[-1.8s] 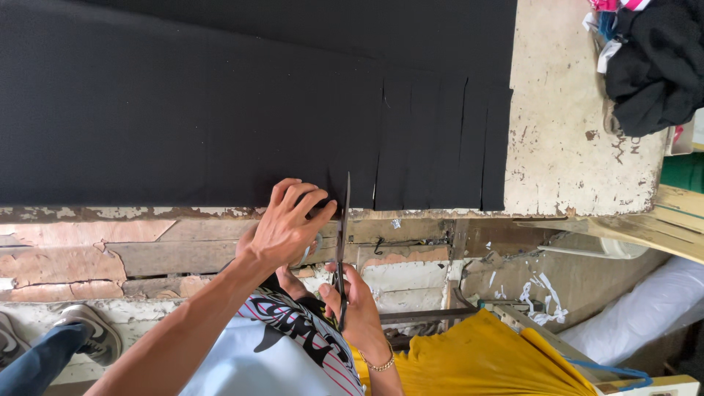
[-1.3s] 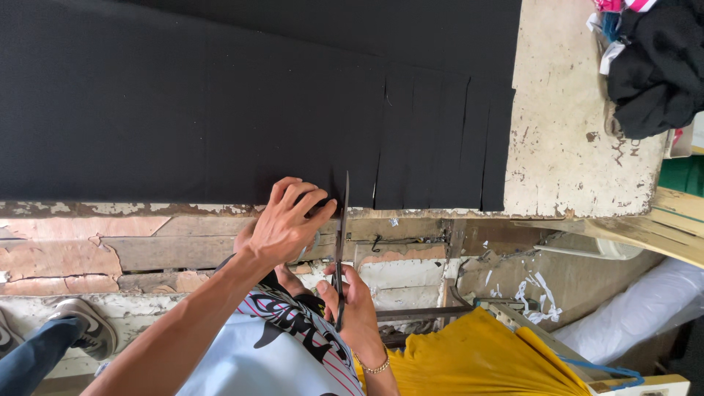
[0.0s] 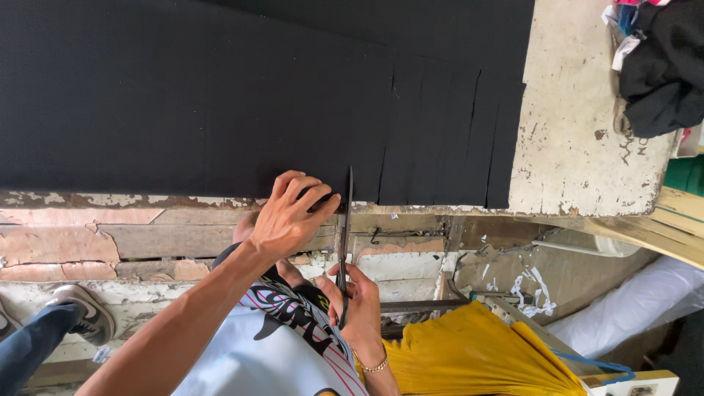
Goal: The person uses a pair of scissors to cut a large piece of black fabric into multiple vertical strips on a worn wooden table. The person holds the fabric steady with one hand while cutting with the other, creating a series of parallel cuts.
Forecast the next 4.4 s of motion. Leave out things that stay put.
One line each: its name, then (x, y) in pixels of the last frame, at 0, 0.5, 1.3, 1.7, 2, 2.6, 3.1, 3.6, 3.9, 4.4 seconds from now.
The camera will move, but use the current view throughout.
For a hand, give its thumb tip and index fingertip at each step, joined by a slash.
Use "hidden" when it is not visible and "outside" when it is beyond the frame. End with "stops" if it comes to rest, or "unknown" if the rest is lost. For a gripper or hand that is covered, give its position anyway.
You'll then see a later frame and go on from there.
black-handled metal scissors: (344, 246) (347, 232) (350, 211) (352, 190) (351, 193) (354, 161) (356, 147) (359, 138) (359, 137) (361, 108)
right hand: (317, 277)/(327, 280) (324, 259)/(328, 259) (329, 242)/(329, 241) (327, 215)/(331, 221) (325, 220)/(329, 224) (330, 186)/(335, 197) (335, 174)/(343, 195) (335, 168)/(343, 175) (337, 165)/(347, 178) (336, 135)/(343, 153)

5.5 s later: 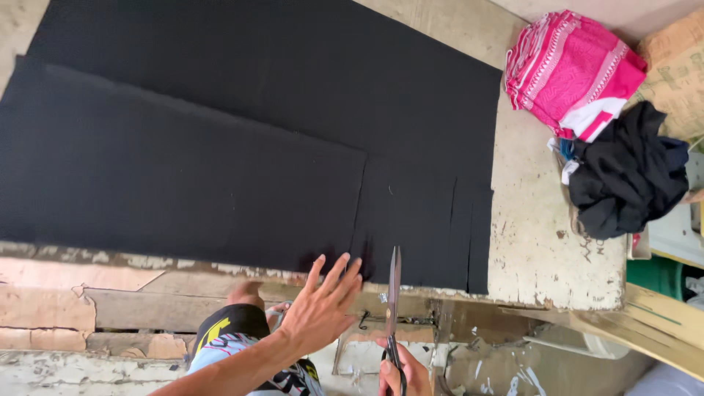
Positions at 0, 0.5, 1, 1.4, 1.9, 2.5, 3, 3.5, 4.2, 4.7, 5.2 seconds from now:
black-handled metal scissors: (392, 321) (381, 369) (327, 372) (333, 367) (323, 360) (307, 327) (305, 319) (306, 316) (308, 318) (309, 320) (312, 307)
left hand: (359, 322)/(361, 278) (355, 321)/(359, 277) (285, 309)/(287, 270) (292, 310)/(298, 266) (281, 302)/(286, 264) (294, 266)/(300, 262) (288, 266)/(302, 266) (285, 264)/(301, 266) (292, 265)/(302, 265) stops
right hand: (383, 357)/(375, 340) outside/(363, 387) outside/(316, 388) outside/(319, 382) outside/(308, 379) (279, 361)/(292, 338) (278, 348)/(287, 335) (281, 344)/(285, 335) (283, 344)/(288, 345) (284, 351)/(289, 349) (286, 333)/(293, 336)

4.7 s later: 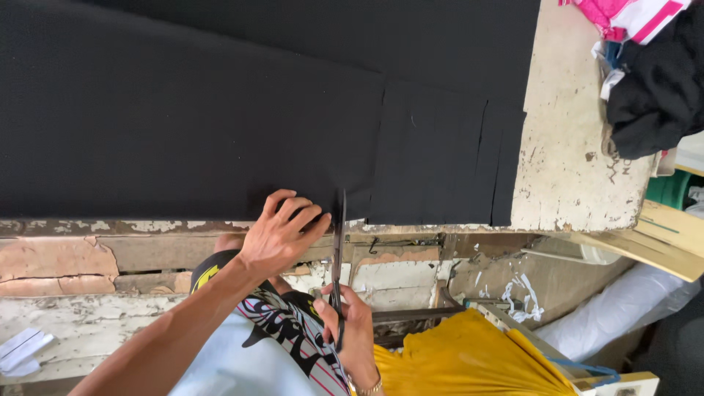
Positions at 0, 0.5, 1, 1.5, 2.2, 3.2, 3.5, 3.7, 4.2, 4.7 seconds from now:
black-handled metal scissors: (337, 267) (339, 255) (338, 251) (340, 251) (341, 228) (346, 196) (349, 168) (348, 168) (353, 145) (353, 140)
right hand: (316, 300)/(319, 296) (316, 284)/(322, 284) (315, 280)/(322, 281) (317, 282)/(321, 279) (317, 255)/(323, 257) (323, 223)/(326, 226) (327, 193)/(332, 208) (322, 196)/(332, 211) (330, 171)/(332, 183) (325, 170)/(340, 186)

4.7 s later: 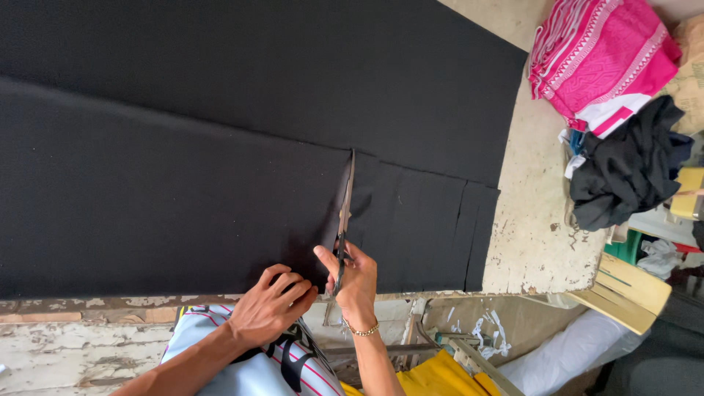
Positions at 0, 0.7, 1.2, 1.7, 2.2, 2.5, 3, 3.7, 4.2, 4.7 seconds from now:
black-handled metal scissors: (344, 220) (346, 216) (367, 296) (358, 355) (331, 362) (311, 367) (292, 362) (289, 359) (290, 368) (290, 374)
left hand: (307, 291)/(312, 289) (305, 297)/(317, 289) (329, 329)/(338, 283) (331, 337)/(339, 296) (305, 338)/(310, 301) (295, 328)/(298, 295) (262, 307)/(275, 292) (265, 303)/(277, 295) (274, 290)/(278, 293) (273, 293)/(280, 298)
right hand: (316, 247)/(330, 262) (324, 243)/(330, 258) (353, 332)/(351, 315) (344, 391)/(339, 368) outside/(316, 375) outside/(299, 382) outside/(279, 369) outside/(273, 367) outside/(272, 379) outside/(273, 386)

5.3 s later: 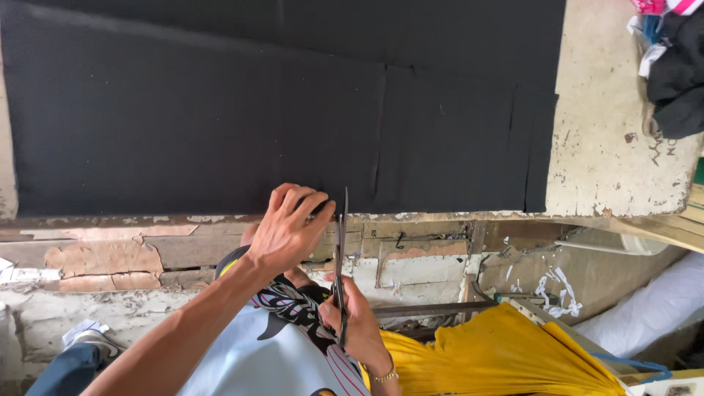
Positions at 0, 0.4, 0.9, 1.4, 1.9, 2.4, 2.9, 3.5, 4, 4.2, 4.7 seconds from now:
black-handled metal scissors: (339, 268) (337, 255) (338, 252) (340, 253) (342, 258) (343, 256) (343, 224) (344, 230) (346, 195) (345, 199) (351, 174)
right hand: (318, 303)/(323, 279) (318, 289)/(320, 272) (317, 285)/(319, 269) (320, 282)/(325, 274) (320, 287)/(328, 287) (320, 286)/(327, 283) (321, 251)/(325, 251) (321, 257)/(327, 258) (324, 221)/(329, 228) (322, 225)/(329, 232) (331, 202)/(336, 213)

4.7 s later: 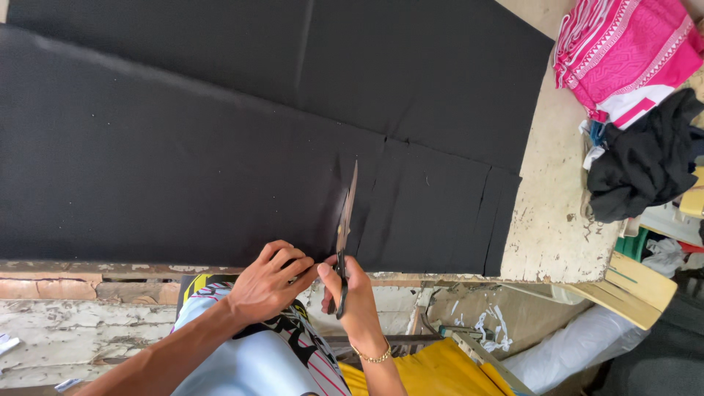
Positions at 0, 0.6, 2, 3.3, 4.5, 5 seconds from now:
black-handled metal scissors: (342, 236) (339, 229) (349, 196) (360, 224) (357, 346) (347, 368)
left hand: (310, 271)/(314, 268) (306, 270)/(312, 270) (317, 271)/(320, 262) (331, 214)/(329, 213) (354, 315)/(358, 263) (357, 327)/(373, 284)
right hand: (320, 264)/(322, 271) (314, 256)/(323, 263) (325, 220)/(328, 231) (345, 258)/(343, 250) (341, 379)/(336, 357) outside/(328, 371)

